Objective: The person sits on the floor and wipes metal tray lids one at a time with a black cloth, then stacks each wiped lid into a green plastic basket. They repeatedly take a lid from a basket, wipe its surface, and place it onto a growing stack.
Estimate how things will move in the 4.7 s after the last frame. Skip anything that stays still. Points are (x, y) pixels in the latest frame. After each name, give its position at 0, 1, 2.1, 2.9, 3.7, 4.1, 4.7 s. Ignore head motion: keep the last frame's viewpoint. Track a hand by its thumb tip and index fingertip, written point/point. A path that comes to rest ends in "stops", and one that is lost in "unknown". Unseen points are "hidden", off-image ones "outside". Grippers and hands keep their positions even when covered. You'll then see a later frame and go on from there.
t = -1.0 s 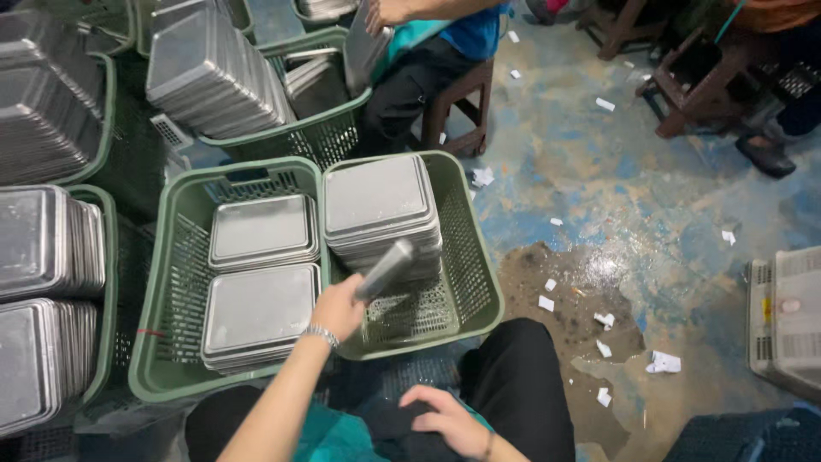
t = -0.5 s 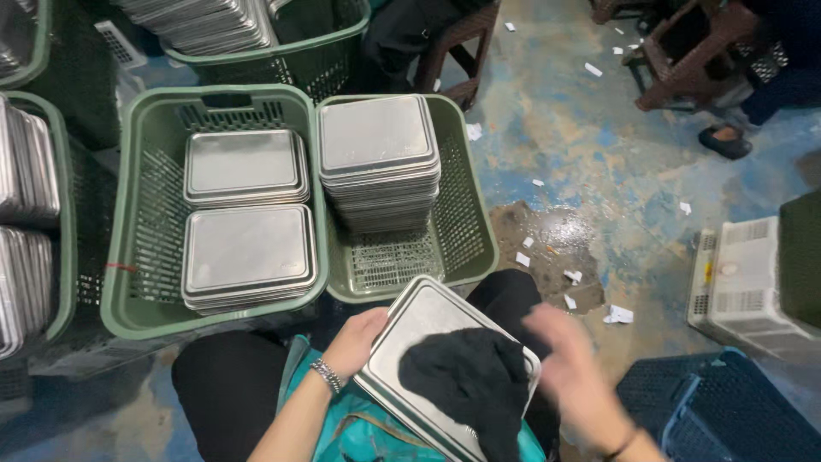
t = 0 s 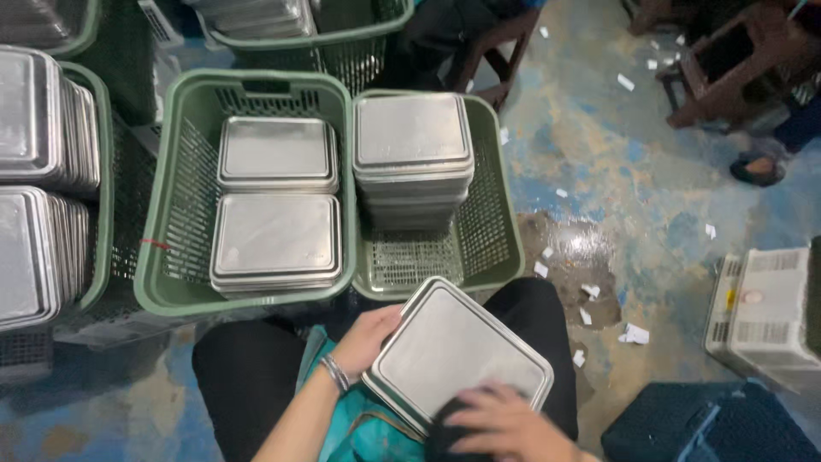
metal tray lid: (457, 358) (454, 369) (458, 386) (453, 387) (269, 151) (280, 144) (290, 143)
black cloth: (457, 430) (430, 392) (491, 341) (411, 391) (391, 398) (383, 386) (404, 343)
left hand: (401, 317)/(418, 313) (400, 269)/(450, 273) (414, 300)/(438, 298) (399, 292)/(430, 298) (261, 238)/(258, 199) (327, 190)/(309, 173) (412, 329)/(395, 291)
right hand: (476, 451)/(443, 436) (445, 396)/(448, 377) (504, 381)/(495, 365) (433, 406)/(410, 388) (409, 412)/(399, 407) (399, 396)/(387, 391) (403, 332)/(397, 318)

